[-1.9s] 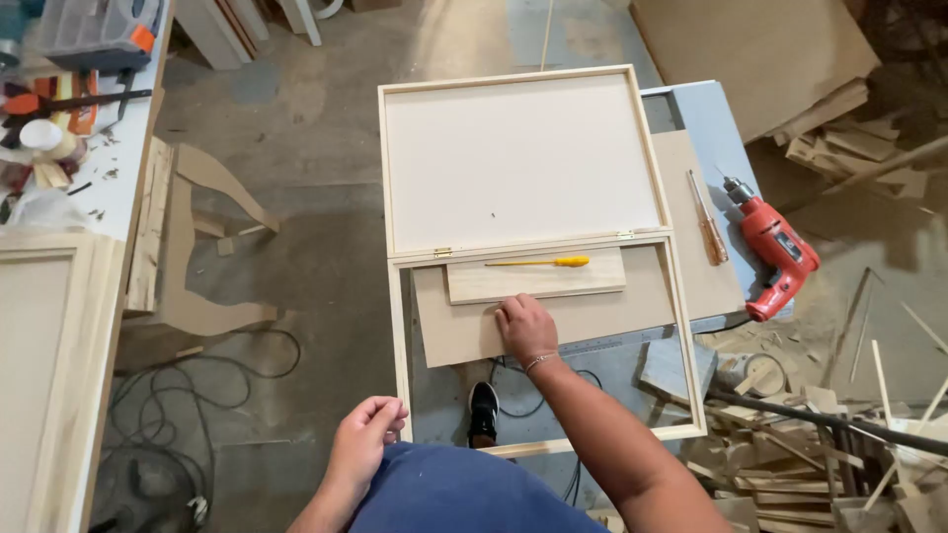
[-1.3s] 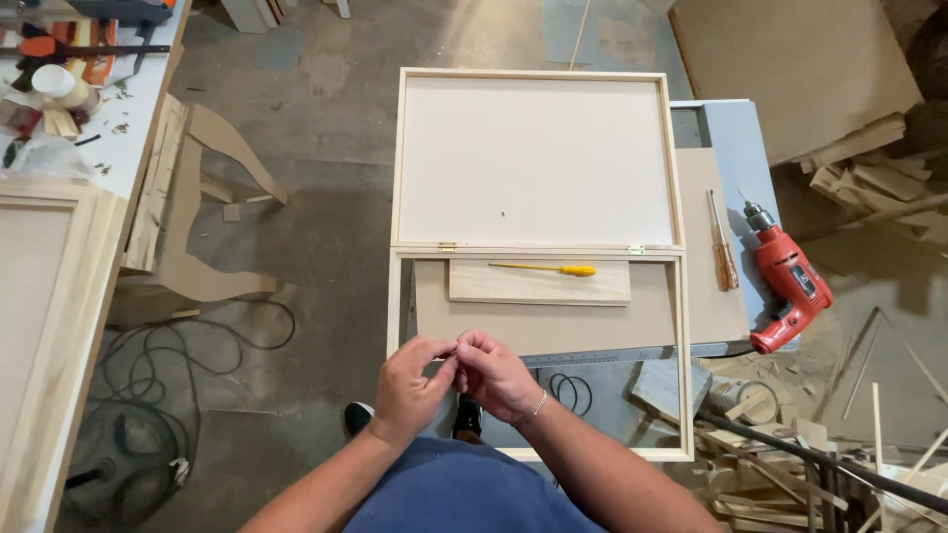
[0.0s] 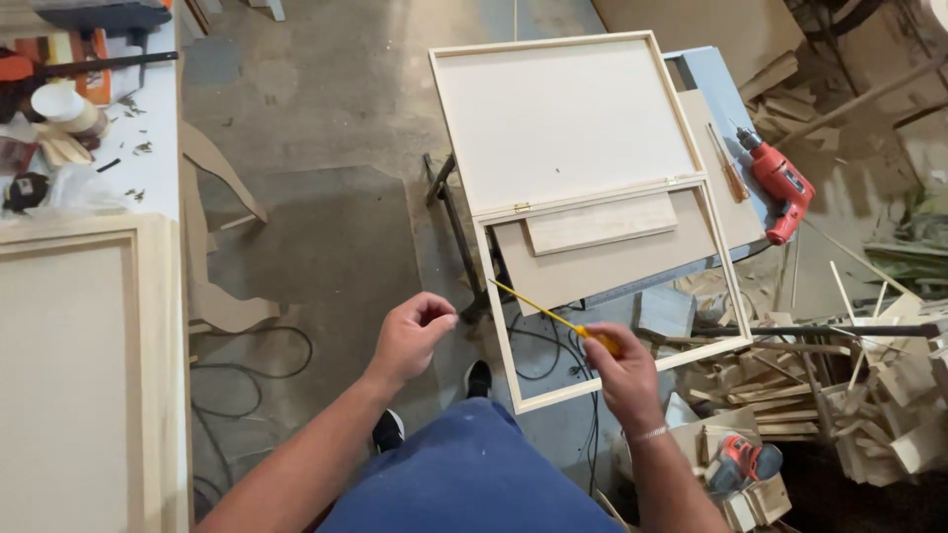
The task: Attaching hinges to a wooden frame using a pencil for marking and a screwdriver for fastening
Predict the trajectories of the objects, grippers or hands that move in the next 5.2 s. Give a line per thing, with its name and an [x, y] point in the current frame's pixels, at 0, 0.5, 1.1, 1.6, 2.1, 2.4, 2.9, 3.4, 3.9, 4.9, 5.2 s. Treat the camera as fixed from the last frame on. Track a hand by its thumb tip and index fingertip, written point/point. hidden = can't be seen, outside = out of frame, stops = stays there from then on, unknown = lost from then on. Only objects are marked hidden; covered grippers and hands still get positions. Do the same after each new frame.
yellow screwdriver: [563, 321] [586, 258] [608, 184] [608, 162] [609, 149] [593, 152] [572, 145] [567, 142] [562, 139] [553, 128] [550, 138]
small metal screw: hidden [497, 249] [536, 187] [550, 166] [538, 176] [531, 193] hidden hidden hidden hidden hidden
left hand: [453, 319]/[454, 312] [494, 252]/[498, 247] [536, 185]/[540, 185] [546, 162]/[552, 165] [534, 173]/[538, 175] [527, 192]/[529, 189] [519, 210]/[523, 210] [518, 211]/[523, 213] [520, 217]/[523, 216] [497, 220]/[514, 214] [496, 221]/[513, 216]
right hand: [588, 342]/[588, 324] [604, 291]/[603, 279] [614, 245]/[616, 236] [611, 227]/[615, 222] [602, 216]/[606, 209] [590, 200]/[596, 200] [569, 179]/[576, 181] [565, 177]/[571, 181] [562, 175]/[568, 182] [550, 172]/[568, 175] [548, 176]/[566, 193]

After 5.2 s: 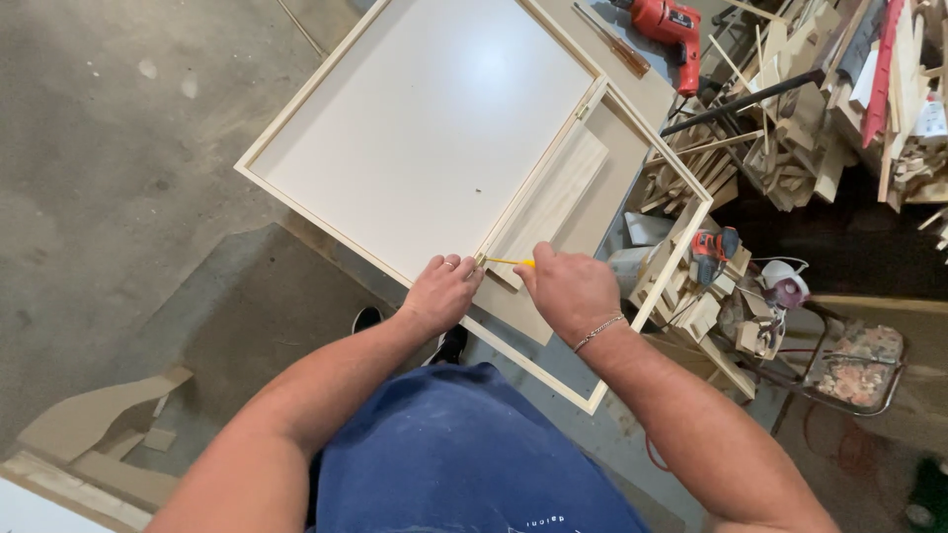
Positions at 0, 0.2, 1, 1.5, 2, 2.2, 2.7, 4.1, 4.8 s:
left hand: [468, 291]/[479, 273] [469, 294]/[479, 274] [470, 302]/[483, 275] [470, 305]/[483, 276] [473, 303]/[484, 275] [472, 303]/[486, 275] [472, 300]/[483, 275] [468, 332]/[456, 324] [453, 314]/[448, 319]
right hand: [522, 267]/[549, 271] [518, 269]/[530, 264] [521, 257]/[551, 260] [515, 269]/[529, 263] [523, 270]/[538, 248] [532, 263]/[561, 256] [520, 276]/[528, 265] [518, 270]/[528, 257] [521, 264]/[543, 255]

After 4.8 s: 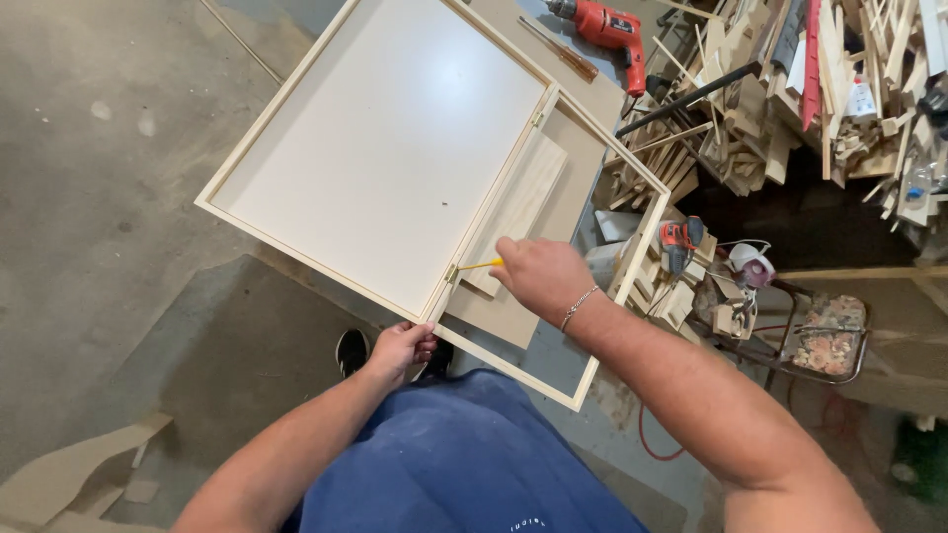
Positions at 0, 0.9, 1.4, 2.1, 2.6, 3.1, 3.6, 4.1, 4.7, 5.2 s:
yellow screwdriver: [490, 264] [473, 266] [482, 266] [497, 268] [520, 337] [536, 329] [524, 307] [520, 311] [533, 309] [510, 290]
small metal screw: [444, 204] [444, 204] [444, 204] [444, 204] hidden hidden hidden [452, 263] [455, 278] [463, 280]
left hand: [434, 327]/[430, 333] [446, 315]/[443, 312] [444, 317]/[444, 313] [442, 321]/[434, 330] [453, 218]/[444, 213] [451, 212]/[449, 216] [452, 257]/[452, 252] [446, 264]/[448, 261] [451, 278]/[453, 271] [452, 280]/[457, 281]
right hand: [492, 270]/[513, 260] [496, 269]/[505, 276] [497, 261]/[491, 257] [515, 272]/[517, 281] [524, 360]/[519, 365] [542, 359]/[535, 341] [543, 337]/[540, 322] [545, 339]/[540, 329] [558, 329]/[558, 321] [523, 296]/[524, 291]

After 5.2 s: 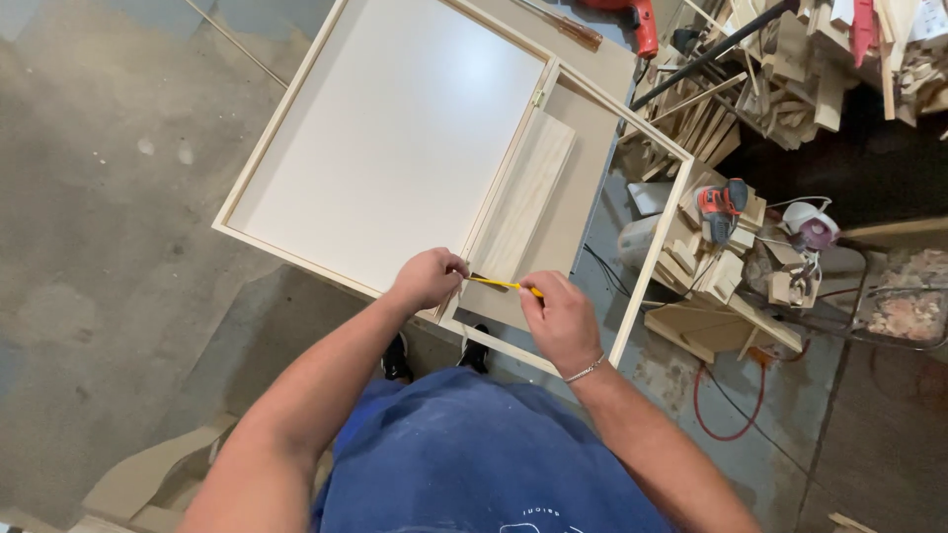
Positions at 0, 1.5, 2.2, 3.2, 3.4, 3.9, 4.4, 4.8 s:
yellow screwdriver: [508, 284] [496, 280] [488, 277] [494, 262] [492, 263] [490, 266] stops
left hand: [459, 276]/[464, 277] [458, 275]/[465, 278] [459, 288]/[461, 275] [458, 317]/[452, 321] stops
right hand: [522, 289]/[522, 283] [507, 283]/[508, 279] [494, 278]/[519, 277] [503, 269]/[505, 250] [499, 266]/[521, 259] [494, 266]/[523, 256] [494, 267]/[517, 259] [491, 274]/[524, 266]

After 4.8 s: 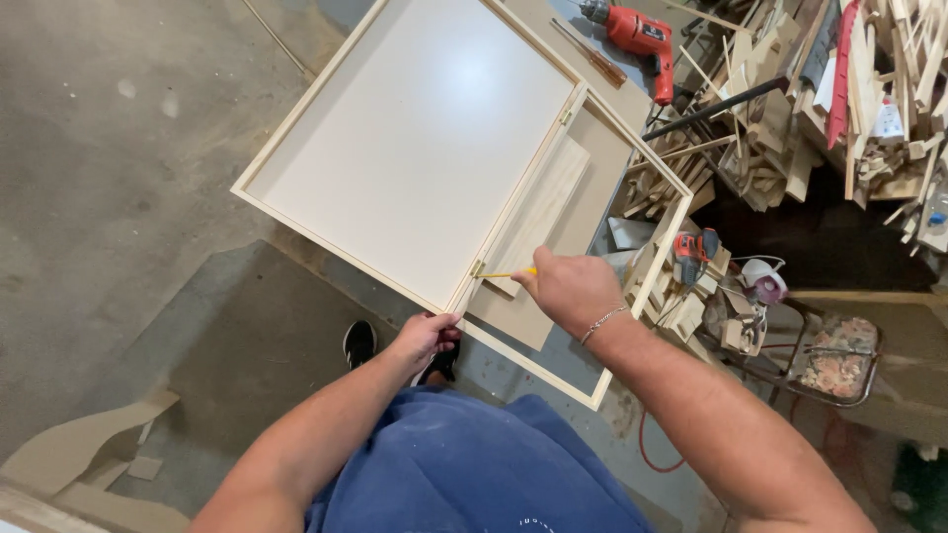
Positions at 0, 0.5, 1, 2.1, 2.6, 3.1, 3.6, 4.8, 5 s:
hinged wooden box with frame lid: [436, 151] [433, 151] [432, 152] [432, 155] [427, 155] [425, 153] [423, 154] [476, 146] [494, 148]
yellow screwdriver: [517, 272] [505, 272] [500, 277] [510, 279] [501, 281] [500, 278] [496, 277] [631, 350] [629, 345]
left hand: [459, 316]/[450, 320] [459, 315]/[452, 320] [464, 317]/[457, 320] [466, 319]/[459, 326] [467, 312]/[459, 318] [469, 312]/[461, 319] [468, 312]/[462, 318] [513, 306]/[499, 256] [514, 290]/[491, 248]
right hand: [519, 276]/[550, 273] [540, 267]/[534, 267] [533, 278]/[524, 276] [528, 276]/[525, 282] [529, 287]/[526, 293] [529, 288]/[529, 289] [524, 282]/[525, 291] [620, 365]/[609, 358] [616, 360]/[605, 359]

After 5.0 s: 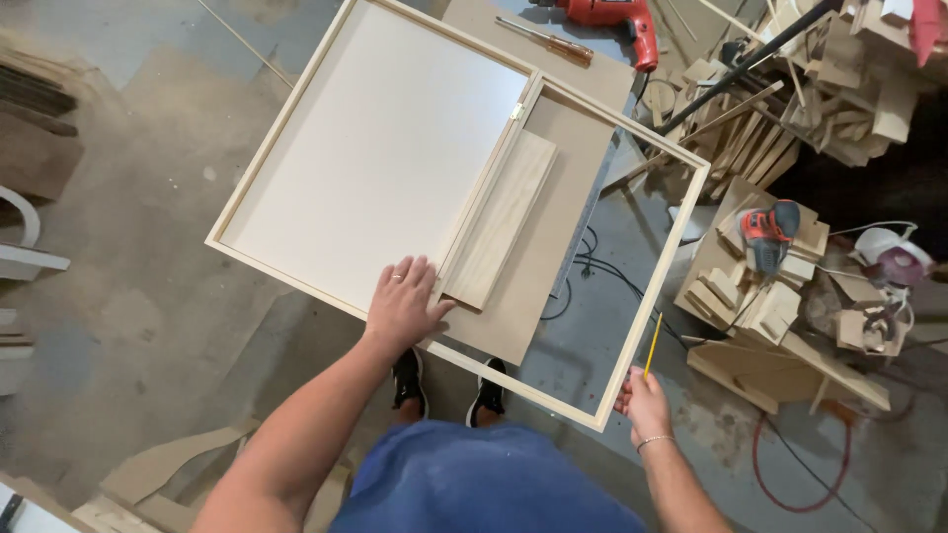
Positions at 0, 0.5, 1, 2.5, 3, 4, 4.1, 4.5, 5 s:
hinged wooden box with frame lid: [397, 163] [407, 177] [424, 177] [362, 160] [374, 159] [389, 151] [391, 149] [399, 161] [395, 205]
yellow screwdriver: [652, 352] [709, 357] [811, 358] [486, 199] [580, 74] [568, 79] stops
left hand: [456, 304]/[433, 263] [441, 278]/[445, 281] [431, 387]/[452, 327] [339, 295]/[335, 315] [354, 292]/[328, 302] [344, 290]/[322, 296] [342, 288]/[322, 295] [346, 305]/[311, 307] [327, 337]/[287, 323]
right hand: [636, 370]/[625, 370] [655, 366]/[647, 376] [677, 343]/[656, 336] [541, 255]/[532, 259] [582, 150]/[586, 141] [506, 48]/[515, 53] [510, 38]/[517, 44] [536, 34]/[534, 40] [577, 148]/[568, 142]

